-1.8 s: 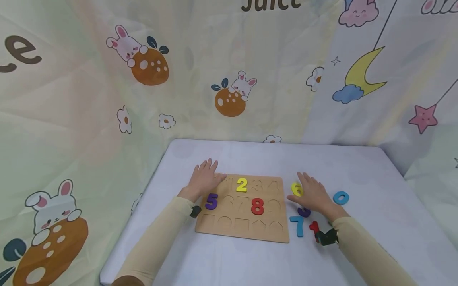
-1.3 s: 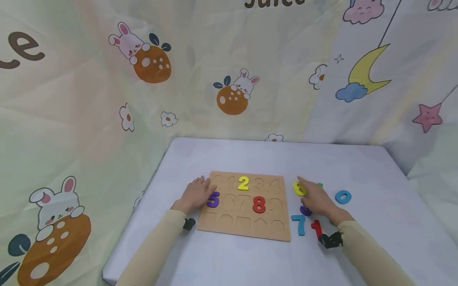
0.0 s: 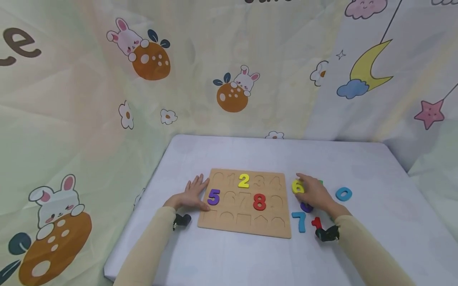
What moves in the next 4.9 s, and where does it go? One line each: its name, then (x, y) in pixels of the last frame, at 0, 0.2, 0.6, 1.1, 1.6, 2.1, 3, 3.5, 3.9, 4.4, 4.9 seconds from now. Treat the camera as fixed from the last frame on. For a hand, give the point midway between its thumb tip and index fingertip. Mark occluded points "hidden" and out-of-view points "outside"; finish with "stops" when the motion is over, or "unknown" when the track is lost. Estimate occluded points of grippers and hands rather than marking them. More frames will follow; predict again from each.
yellow number 6: (298, 187) (291, 185) (277, 188) (258, 193) (248, 194) (242, 196) (230, 197) stops
right hand: (299, 184) (293, 183) (277, 186) (258, 192) (249, 194) (242, 195) (229, 197) (228, 198) (232, 198) (256, 193) (291, 189)

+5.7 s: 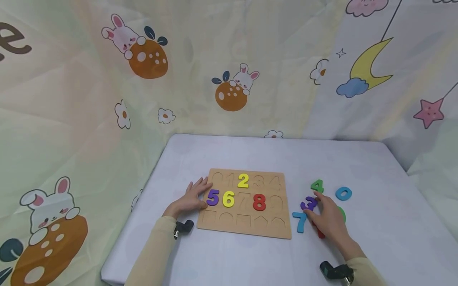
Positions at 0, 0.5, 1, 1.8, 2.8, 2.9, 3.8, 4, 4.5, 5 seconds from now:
purple number 3: (309, 203) (308, 202) (294, 193) (277, 186) (263, 182) (262, 182) stops
right hand: (313, 202) (311, 200) (298, 192) (278, 184) (264, 180) (263, 180) stops

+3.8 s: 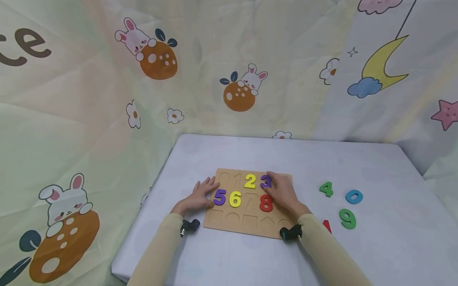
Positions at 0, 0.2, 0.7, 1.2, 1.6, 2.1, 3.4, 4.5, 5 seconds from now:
green number 4: (326, 189) (326, 189) (326, 189) (326, 189) (326, 189) (326, 189) (327, 189) (308, 187) (297, 187)

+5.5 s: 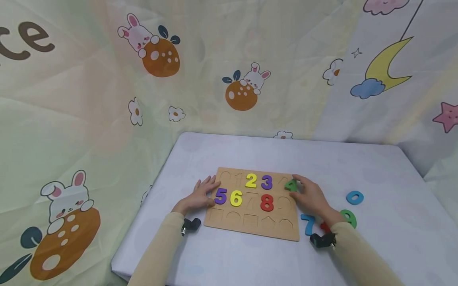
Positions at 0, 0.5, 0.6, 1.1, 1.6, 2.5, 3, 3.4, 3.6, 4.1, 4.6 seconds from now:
right hand: (294, 185) (291, 184) (290, 184) (288, 183) (287, 183) (290, 184) (294, 187) (303, 192) (306, 195) (310, 210) (311, 219)

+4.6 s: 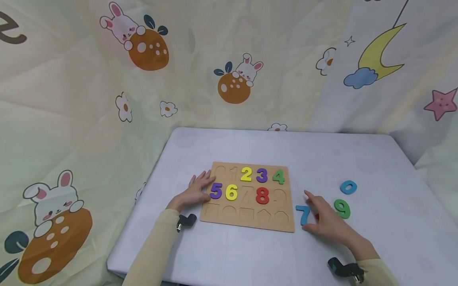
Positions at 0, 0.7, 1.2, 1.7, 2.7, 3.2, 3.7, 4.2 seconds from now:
blue number 7: (304, 214) (304, 210) (302, 207) (310, 194) (292, 195) (280, 194) (268, 192) (259, 191)
right hand: (306, 210) (307, 207) (307, 206) (313, 195) (295, 196) (281, 194) (267, 192) (259, 191)

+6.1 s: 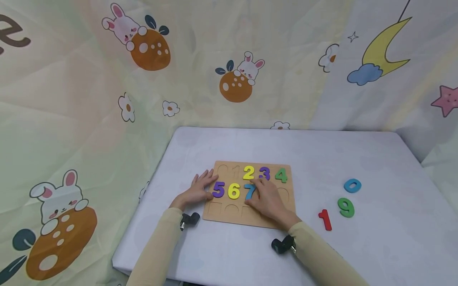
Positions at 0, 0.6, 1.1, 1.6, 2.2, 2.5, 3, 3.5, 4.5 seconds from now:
right hand: (249, 192) (250, 192) (258, 189) (276, 188) (298, 194) (305, 197) (317, 208) (323, 216) (327, 218)

